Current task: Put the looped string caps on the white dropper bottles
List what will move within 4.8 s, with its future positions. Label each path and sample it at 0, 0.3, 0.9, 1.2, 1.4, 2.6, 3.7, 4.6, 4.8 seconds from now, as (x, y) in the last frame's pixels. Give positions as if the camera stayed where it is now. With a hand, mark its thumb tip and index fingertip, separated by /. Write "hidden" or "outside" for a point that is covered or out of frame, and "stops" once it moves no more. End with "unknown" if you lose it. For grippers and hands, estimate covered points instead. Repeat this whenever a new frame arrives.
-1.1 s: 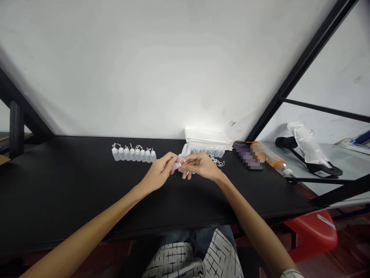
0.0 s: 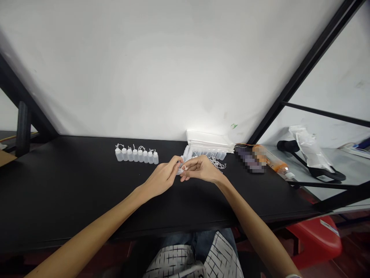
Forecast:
white dropper bottle: (179, 170) (179, 170) (179, 171) (179, 172) (180, 171) (178, 164) stops
left hand: (180, 164)/(183, 165) (179, 163)/(183, 163) (179, 164)/(183, 164) (179, 164)/(183, 162) (179, 166)/(184, 164) (182, 165)/(186, 161) stops
right hand: (182, 177)/(180, 172) (181, 177)/(179, 171) (182, 177)/(179, 172) (182, 176)/(180, 171) (182, 174)/(181, 171) (188, 163)/(183, 160) (187, 163)/(185, 161) (186, 162)/(182, 159) (186, 162)/(182, 159)

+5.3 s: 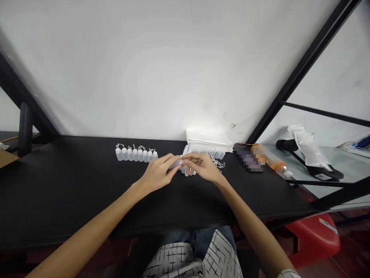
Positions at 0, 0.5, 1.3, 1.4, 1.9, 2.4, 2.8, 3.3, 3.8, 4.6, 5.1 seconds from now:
white dropper bottle: (176, 164) (170, 158) (167, 158) (167, 158) (170, 161) (171, 160) (173, 164) (174, 166) stops
white looped string cap: (183, 161) (180, 160) (169, 168) (170, 167) hidden hidden hidden hidden hidden hidden hidden
white nozzle cap: hidden hidden hidden hidden (187, 174) (184, 179) (185, 163) (182, 165) stops
left hand: (178, 165)/(182, 160) (175, 157)/(177, 155) (177, 158)/(176, 159) (176, 159)/(175, 159) (178, 162)/(177, 161) (174, 158)/(176, 159) (176, 162)/(176, 163) (178, 165)/(179, 164) stops
right hand: (184, 162)/(181, 161) (187, 167)/(185, 167) (188, 164)/(186, 165) (191, 164)/(190, 163) (189, 172)/(187, 173) (189, 175)/(186, 178) (188, 160)/(189, 163) (184, 162)/(184, 162) (182, 166)/(179, 163) stops

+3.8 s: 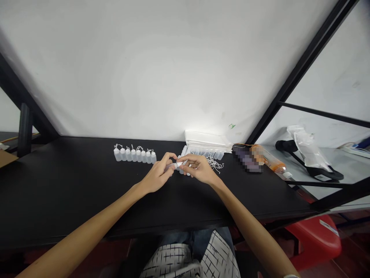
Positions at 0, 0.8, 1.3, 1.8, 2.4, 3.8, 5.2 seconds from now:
white dropper bottle: (172, 166) (172, 167) (172, 167) (183, 154) (189, 152) (176, 157) (179, 159)
white nozzle cap: (179, 164) (179, 167) (180, 166) (188, 149) (192, 149) (181, 155) (184, 156)
left hand: (176, 165)/(178, 161) (176, 166)/(179, 161) (177, 165)/(179, 159) (187, 153)/(189, 145) (190, 156)/(196, 145) (179, 157)/(183, 148) (181, 158)/(185, 151)
right hand: (179, 167)/(177, 163) (178, 168)/(178, 166) (178, 169)/(178, 165) (190, 149)/(191, 155) (195, 151)/(196, 152) (182, 149)/(186, 162) (184, 154)/(185, 159)

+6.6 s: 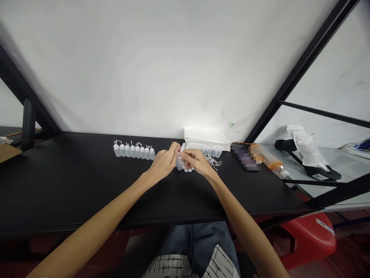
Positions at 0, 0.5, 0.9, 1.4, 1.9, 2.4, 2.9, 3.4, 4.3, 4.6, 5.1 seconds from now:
left hand: (177, 150)/(179, 153) (178, 150)/(180, 154) (180, 144)/(180, 150) (175, 142)/(175, 148) (176, 144)/(176, 149) (178, 143)/(177, 149) (178, 145)/(180, 143) (184, 150)/(185, 152) stops
right hand: (179, 153)/(183, 163) (179, 154)/(185, 163) (183, 147)/(181, 156) (176, 155)/(176, 156) (176, 154)/(176, 156) (177, 152)/(177, 154) (186, 146)/(186, 148) stops

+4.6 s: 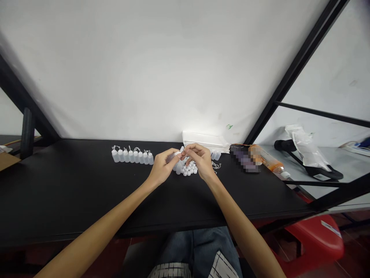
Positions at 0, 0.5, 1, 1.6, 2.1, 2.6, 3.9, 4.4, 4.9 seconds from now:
left hand: (182, 153)/(183, 156) (181, 153)/(183, 156) (181, 153)/(183, 156) (182, 154)/(183, 156) (181, 154)/(183, 157) (181, 155)/(182, 159) (171, 141)/(176, 158) (177, 149)/(180, 154) (180, 153)/(182, 149)

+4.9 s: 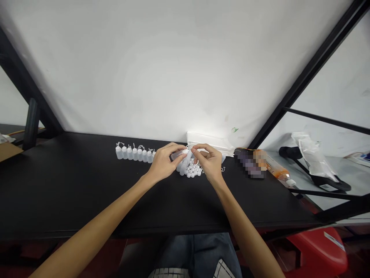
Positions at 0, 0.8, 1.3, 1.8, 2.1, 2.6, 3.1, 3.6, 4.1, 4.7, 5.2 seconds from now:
white dropper bottle: (177, 155) (161, 158) (158, 160) (157, 159) (157, 160) (160, 159) stops
white looped string cap: (189, 149) (166, 151) (162, 153) (161, 152) (161, 152) stops
white nozzle cap: (185, 152) (164, 153) (161, 155) stops
left hand: (186, 154)/(188, 150) (144, 125)/(149, 130) (154, 132)/(157, 139) (157, 134)/(158, 142) (157, 135)/(158, 142) (166, 143)/(168, 145) (184, 167)/(183, 166) (182, 169)/(184, 171) (185, 173)/(189, 169) (188, 182)/(187, 179) (191, 180)/(180, 181)
right hand: (192, 149)/(192, 150) (170, 151)/(167, 152) (165, 152)/(163, 153) (164, 152)/(160, 153) (163, 152)/(159, 153) (186, 146)/(182, 146) (216, 152)/(213, 152) (216, 155)/(213, 157) (215, 168)/(213, 169) (214, 167)/(214, 169) (212, 156)/(213, 158)

